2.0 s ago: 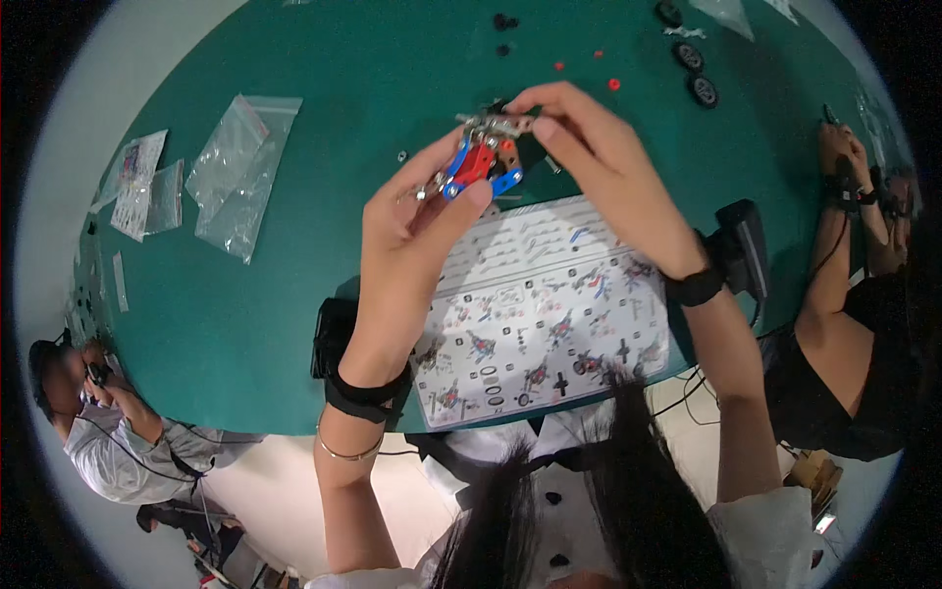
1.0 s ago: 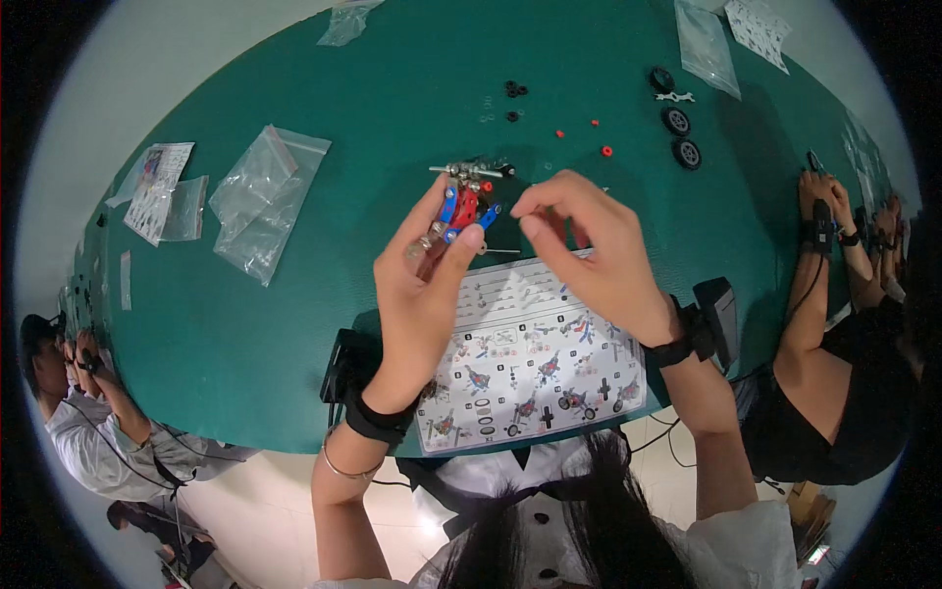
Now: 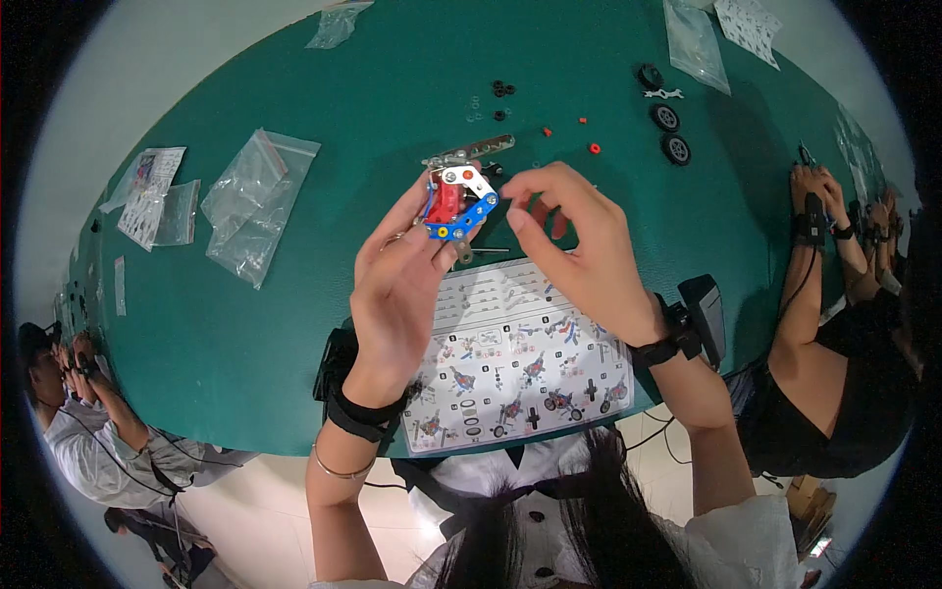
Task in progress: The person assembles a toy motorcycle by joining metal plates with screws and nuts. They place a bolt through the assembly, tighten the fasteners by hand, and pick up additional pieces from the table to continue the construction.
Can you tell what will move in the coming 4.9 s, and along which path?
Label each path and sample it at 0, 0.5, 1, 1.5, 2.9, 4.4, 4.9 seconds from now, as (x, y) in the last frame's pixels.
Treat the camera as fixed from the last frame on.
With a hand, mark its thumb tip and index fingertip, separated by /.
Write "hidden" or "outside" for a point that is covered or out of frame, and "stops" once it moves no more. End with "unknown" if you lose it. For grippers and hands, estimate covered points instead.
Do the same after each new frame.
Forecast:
red, blue and silver toy motorcycle assembly: (453, 199) (479, 210) (486, 187) (502, 193) (469, 220) (486, 218) (493, 215)
left hand: (412, 222)/(438, 170) (477, 254)/(454, 174) (485, 245)/(460, 163) (484, 244)/(476, 186) (482, 248)/(504, 206) (475, 259)/(506, 225) (472, 235)/(487, 209)
right hand: (515, 223)/(519, 199) (488, 257)/(506, 180) (504, 238)/(503, 165) (528, 219)/(494, 186) (544, 210)/(545, 172) (550, 205)/(547, 177) (554, 205)/(553, 175)

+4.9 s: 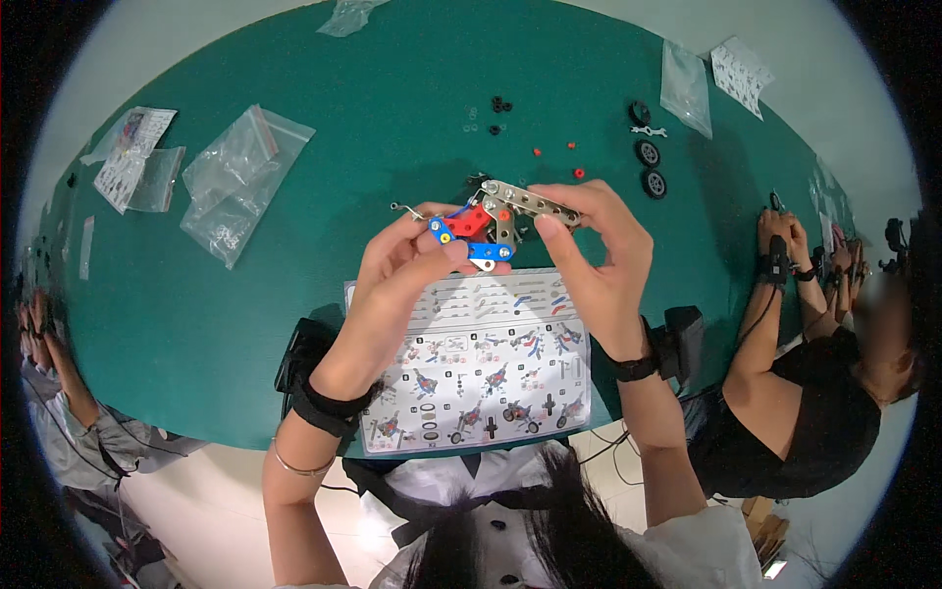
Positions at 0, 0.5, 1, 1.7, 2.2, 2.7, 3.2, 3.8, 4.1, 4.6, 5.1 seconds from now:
red, blue and silver toy motorcycle assembly: (477, 224) (490, 231) (493, 228) (445, 221) (456, 284) (501, 262) (514, 253) (501, 219) stops
left hand: (455, 241)/(470, 218) (487, 274)/(479, 222) (492, 281)/(480, 258) (426, 244)/(448, 196) (433, 273)/(480, 254) (437, 231)/(475, 209) (481, 264)/(476, 244) (449, 228)/(457, 216) (452, 227)/(463, 215) (435, 223)/(459, 215) (433, 224)/(455, 213)
right hand: (537, 221)/(540, 193) (543, 217)/(538, 181) (538, 220)/(529, 184) (515, 262)/(518, 198) (492, 306)/(465, 251) (499, 288)/(501, 242) (506, 261)/(507, 229) (521, 237)/(524, 173) (512, 237)/(514, 193) (517, 232)/(519, 178) (517, 232)/(515, 183)

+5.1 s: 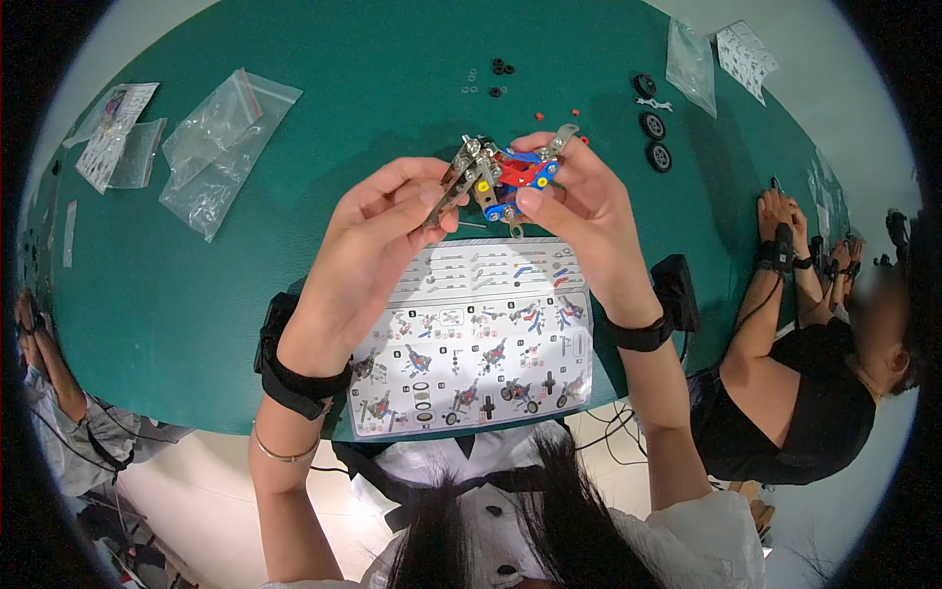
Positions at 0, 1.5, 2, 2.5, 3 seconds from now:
red, blue and silver toy motorcycle assembly: (505, 175) (496, 189) (496, 190) (495, 199) (497, 200)
left hand: (429, 186)/(453, 176) (466, 208)/(466, 182) (459, 201)/(463, 161) (499, 189)/(495, 173) (502, 193)/(486, 160)
right hand: (520, 197)/(518, 146) (511, 197)/(497, 162) stops

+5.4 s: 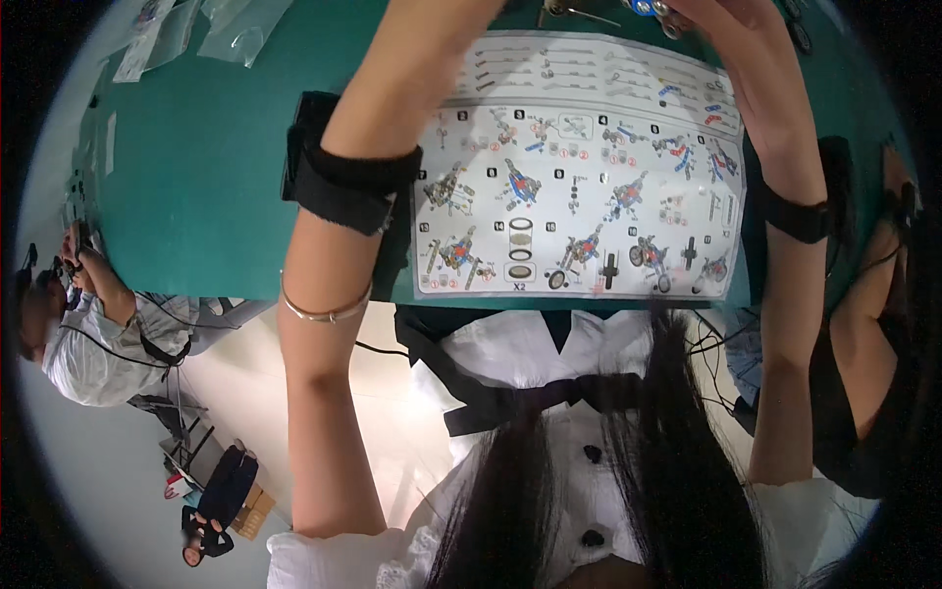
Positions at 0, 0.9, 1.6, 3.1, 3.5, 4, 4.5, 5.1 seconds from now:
red, blue and silver toy motorcycle assembly: (651, 9) hidden outside outside outside outside outside outside
silver hex key: (586, 16) hidden hidden hidden hidden (564, 14) (604, 19) (637, 11)
right hand: outside outside (604, 20)/outside (669, 3)/outside outside (585, 44)/(594, 30) (641, 50)/(644, 44) (663, 37)/(669, 27)

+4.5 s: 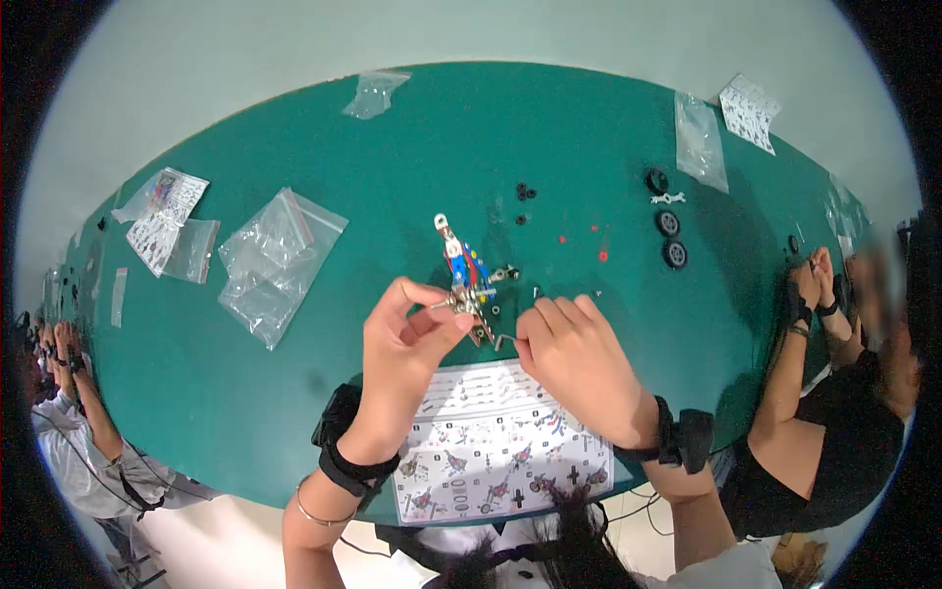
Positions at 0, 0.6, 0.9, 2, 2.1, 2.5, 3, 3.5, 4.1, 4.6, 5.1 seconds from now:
red, blue and silver toy motorcycle assembly: (465, 278) (476, 281) (479, 284) (493, 287) (495, 287) (504, 304) stops
silver hex key: (511, 339) (532, 325) (557, 318) (512, 317) (519, 319) (525, 328) stops
left hand: (471, 319)/(444, 310) (476, 323)/(452, 315) (484, 327)/(459, 320) (478, 324)/(468, 314) (479, 324)/(466, 313) (489, 336)/(473, 323) stops
right hand: (537, 349)/(540, 344) (554, 331)/(558, 323) (565, 325)/(575, 306) (528, 328)/(532, 321) (533, 329)/(540, 320) (539, 341)/(540, 327) (544, 347)/(543, 333) (546, 347)/(548, 333) (553, 346)/(553, 337) (544, 344)/(540, 329) (551, 356)/(536, 330)

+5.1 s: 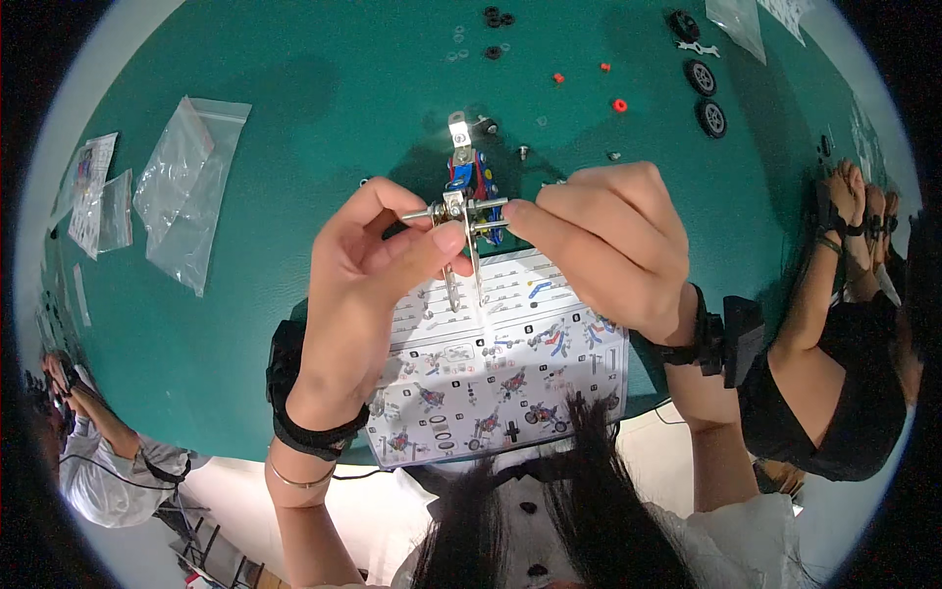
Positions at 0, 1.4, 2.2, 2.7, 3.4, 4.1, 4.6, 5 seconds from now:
red, blue and silver toy motorcycle assembly: (464, 187) (451, 175) (449, 168) (450, 174) stops
silver hex key: (500, 224) (514, 206) (511, 216) (510, 217) (517, 214) (524, 204) (517, 202) (513, 210)
left hand: (458, 237)/(428, 222) (457, 229)/(421, 215) (450, 231)/(415, 212) (449, 226)/(422, 210) (453, 222)/(438, 218) (437, 205)/(433, 207) (444, 220)/(429, 201) (449, 217)/(430, 209)
right hand: (546, 253)/(521, 218) (515, 216)/(515, 205) (542, 229)/(548, 246) (532, 225)/(546, 233) (552, 221)/(560, 204) (558, 213)/(567, 199) (540, 218)/(551, 208) (538, 224)/(546, 212)

